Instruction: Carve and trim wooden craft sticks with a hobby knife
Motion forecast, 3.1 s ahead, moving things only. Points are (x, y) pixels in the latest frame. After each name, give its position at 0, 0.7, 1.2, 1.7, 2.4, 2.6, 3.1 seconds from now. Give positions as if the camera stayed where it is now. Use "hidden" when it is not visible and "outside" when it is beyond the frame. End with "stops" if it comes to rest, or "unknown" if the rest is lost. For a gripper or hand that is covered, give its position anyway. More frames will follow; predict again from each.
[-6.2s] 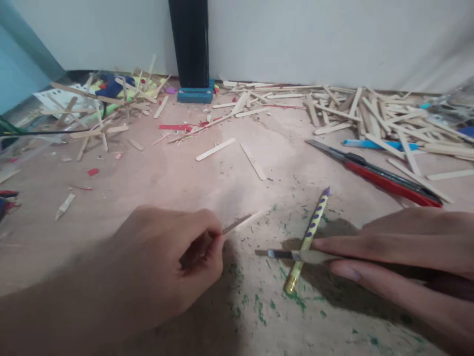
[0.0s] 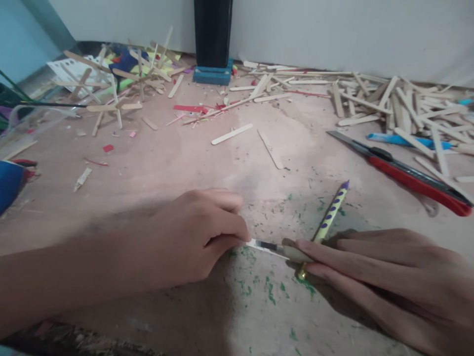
wooden craft stick: (262, 248) (262, 249) (267, 250) (267, 252) (271, 251) stops
yellow pencil with purple dots: (324, 229) (324, 229) (324, 229) (324, 229) (308, 223) (302, 223) (302, 224)

